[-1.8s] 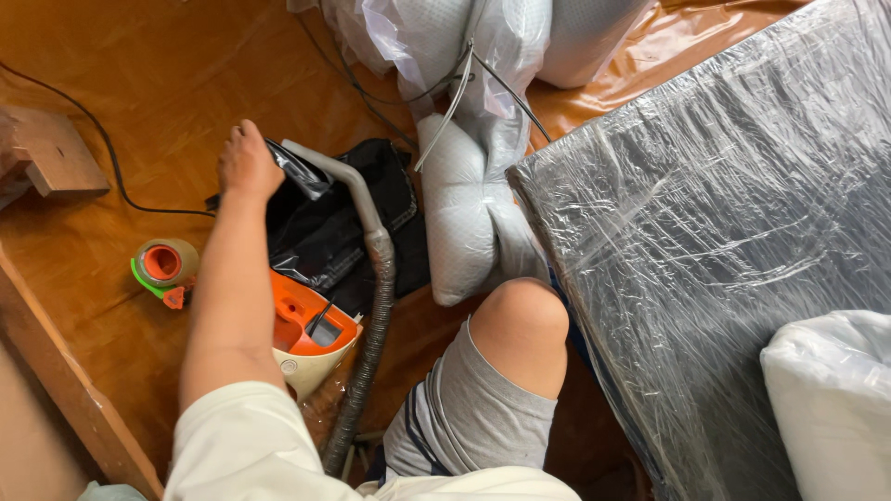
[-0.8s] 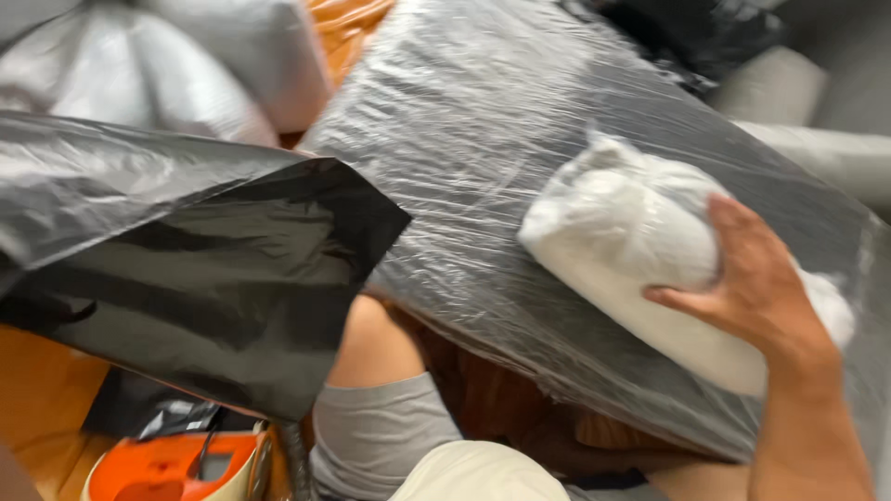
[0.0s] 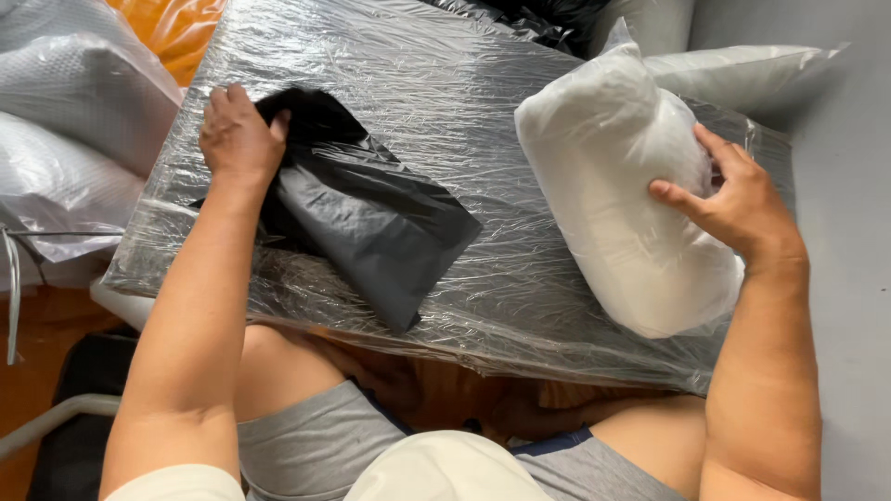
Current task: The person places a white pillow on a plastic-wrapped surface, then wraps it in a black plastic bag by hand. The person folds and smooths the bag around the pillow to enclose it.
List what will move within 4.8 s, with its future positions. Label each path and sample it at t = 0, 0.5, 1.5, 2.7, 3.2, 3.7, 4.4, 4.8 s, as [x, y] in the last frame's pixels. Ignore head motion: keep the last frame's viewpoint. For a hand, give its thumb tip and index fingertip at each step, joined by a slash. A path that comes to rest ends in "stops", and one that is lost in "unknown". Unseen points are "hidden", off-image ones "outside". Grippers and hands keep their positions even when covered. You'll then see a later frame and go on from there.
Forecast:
black plastic bag: [365, 206] [383, 160] [373, 168] [413, 223] [655, 229] [506, 211] [393, 226] [328, 199]
white pillow in clear plastic: [626, 195] [624, 192] [608, 217] stops
left hand: [286, 111]/[239, 94] [476, 304]/[438, 228] [362, 233]/[371, 235] [379, 420]/[374, 230] [429, 383]/[430, 239] [480, 329]/[485, 310] [329, 247]/[343, 248] [240, 201]/[254, 189]
right hand: [654, 188]/[698, 126] [604, 163]/[666, 110] [485, 215]/[499, 167] [554, 164]/[547, 159] [618, 36]/[604, 34] [447, 63]/[447, 56] [389, 96]/[397, 46] [446, 217]/[473, 179]

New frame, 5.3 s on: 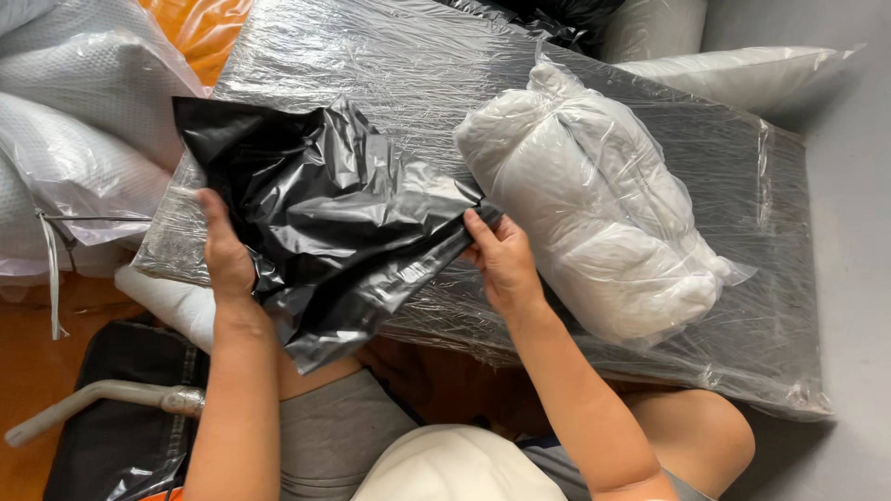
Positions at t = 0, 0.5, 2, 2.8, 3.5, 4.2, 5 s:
black plastic bag: [331, 216] [386, 214] [445, 53] [349, 27] [578, 163] [502, 153] [479, 157]
white pillow in clear plastic: [596, 206] [596, 206] [596, 206] [666, 202] outside [671, 238] [662, 217]
left hand: [210, 189]/[230, 180] [398, 249]/[358, 208] [395, 9]/[379, 17] outside [609, 175]/[593, 177] [488, 143]/[480, 155] [509, 169]/[465, 164]
right hand: [470, 213]/[468, 216] [460, 184]/[463, 185] [606, 129]/[645, 71] [698, 195]/[744, 111] outside [678, 265]/[736, 184] [694, 251]/[764, 162]

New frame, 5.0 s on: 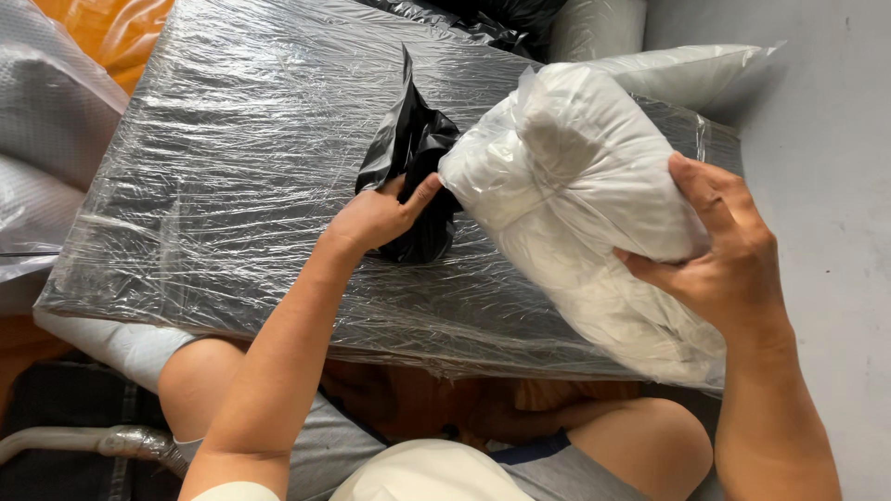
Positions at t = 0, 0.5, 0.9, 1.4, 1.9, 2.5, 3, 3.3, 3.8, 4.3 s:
black plastic bag: [411, 167] [385, 160] [386, 157] [367, 148] [415, 139] [391, 148] [410, 131] [396, 123] [411, 118] [390, 87]
white pillow in clear plastic: [588, 223] [558, 251] [572, 229] [559, 226] [563, 234] [546, 235] [552, 228] [544, 229] [577, 209] [534, 257]
left hand: [437, 179]/[400, 174] [362, 165]/[289, 140] [333, 198]/[308, 165] [441, 208]/[427, 206] [409, 197]/[399, 211] [394, 161]/[387, 182] [399, 177]/[391, 189] [381, 126]/[366, 130] [406, 133]/[402, 128] [406, 111]/[411, 129]
right hand: [623, 253]/[677, 164] [578, 269]/[586, 189] [588, 240]/[619, 162] [580, 238]/[612, 161] [583, 252]/[620, 179] [543, 254]/[557, 188] [534, 241]/[549, 172] [533, 252]/[539, 174] [597, 214]/[632, 134] [559, 259]/[567, 169]

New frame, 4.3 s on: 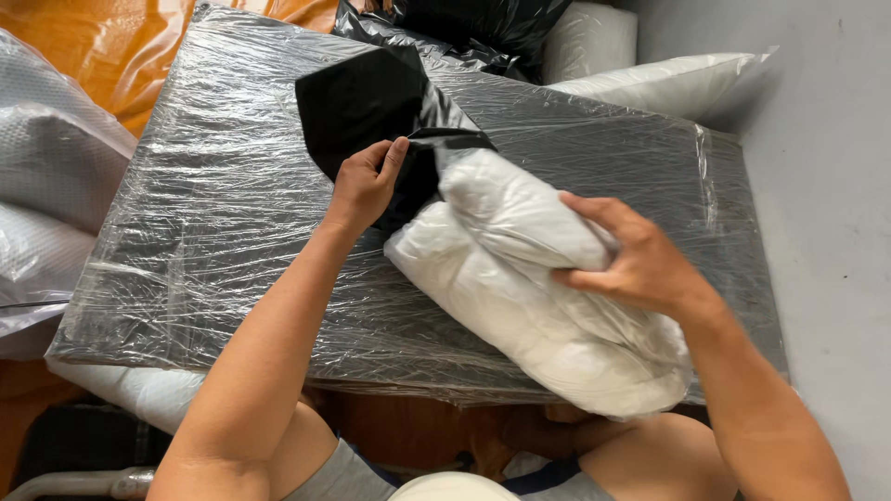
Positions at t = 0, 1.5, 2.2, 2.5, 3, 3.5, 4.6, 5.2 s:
black plastic bag: [383, 122] [380, 117] [387, 136] [385, 148] [374, 152] [428, 132] [443, 146] [443, 131]
white pillow in clear plastic: [536, 281] [527, 287] [527, 287] [527, 287] [527, 287] [548, 283] [566, 300] [560, 300]
left hand: [400, 144]/[406, 161] [342, 163]/[325, 153] [361, 222]/[333, 205] [378, 246]/[363, 235] [397, 273]/[387, 257] [414, 249]/[414, 235] [445, 263]/[438, 244] [423, 238]/[425, 232]
right hand: [559, 286]/[561, 195] [460, 143]/[463, 122] [474, 138]/[470, 127] [473, 146]/[469, 136] [463, 147]/[476, 157] [516, 133]/[514, 138] [545, 158]/[533, 133] [531, 138]/[517, 128]

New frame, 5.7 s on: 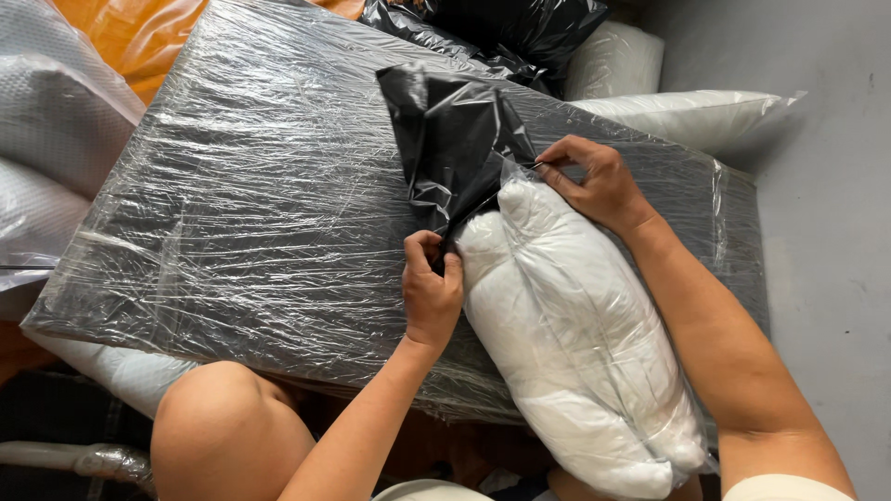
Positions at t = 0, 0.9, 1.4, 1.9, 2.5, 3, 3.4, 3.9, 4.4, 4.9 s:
black plastic bag: [452, 142] [475, 131] [502, 156] [496, 159] [525, 129] [531, 111] [542, 107] [566, 119] [547, 120] [529, 120]
white pillow in clear plastic: [575, 331] [586, 343] [594, 355] [584, 352] [534, 346] [525, 341] [522, 341] [512, 353] [506, 350] [504, 355]
left hand: [449, 257]/[437, 241] [483, 228]/[467, 228] [510, 263]/[507, 260] [526, 314]/[457, 277] [458, 286]/[468, 254] [524, 178]/[523, 150] [518, 178]/[519, 174] [500, 190]/[502, 173] [479, 204]/[454, 193] [472, 208]/[453, 222]
right hand: [541, 167]/[537, 159] [537, 183]/[535, 176] [567, 217]/[565, 212] [573, 209]/[558, 179] [595, 215]/[595, 191] [564, 203]/[597, 169] [580, 204]/[572, 194] [592, 238]/[585, 239] [571, 220]/[568, 220] [514, 257]/[545, 211]

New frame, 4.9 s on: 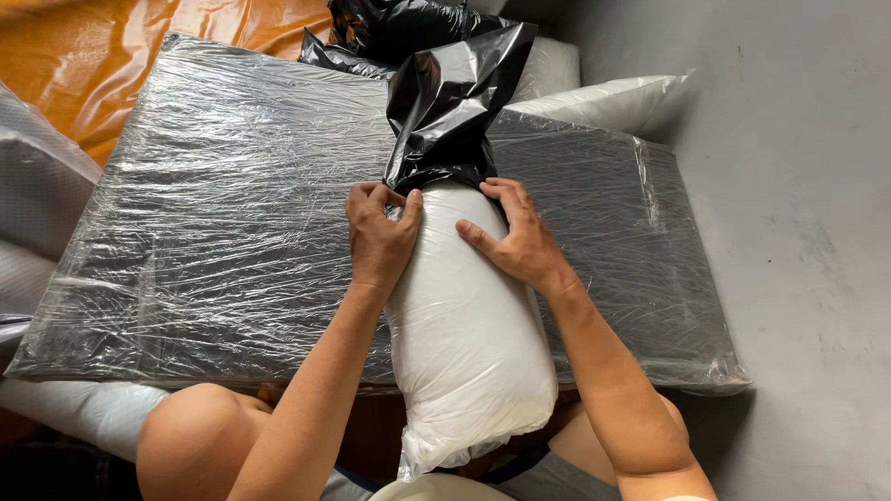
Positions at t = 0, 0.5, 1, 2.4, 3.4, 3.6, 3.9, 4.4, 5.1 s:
black plastic bag: [450, 111] [479, 113] [515, 127] [528, 127] [529, 123] [530, 124] [530, 132] [512, 131] [501, 150]
white pillow in clear plastic: [469, 320] [497, 323] [534, 319] [558, 311] [549, 316] [553, 322] [548, 320] [542, 312] [537, 309]
left hand: [417, 193]/[404, 209] [447, 217]/[425, 197] [470, 225]/[451, 206] [510, 196]/[508, 196] [526, 196]/[522, 183] [524, 211]/[525, 210] [459, 211]/[456, 208] [454, 212]/[441, 186] [452, 219]/[456, 222]
right hand: [459, 227]/[480, 187] [513, 219]/[520, 206] [577, 219]/[567, 206] [544, 223]/[572, 189] [530, 225]/[568, 187] [544, 225]/[567, 185] [548, 218]/[570, 193] [550, 199]/[553, 190] [490, 270]/[505, 217]

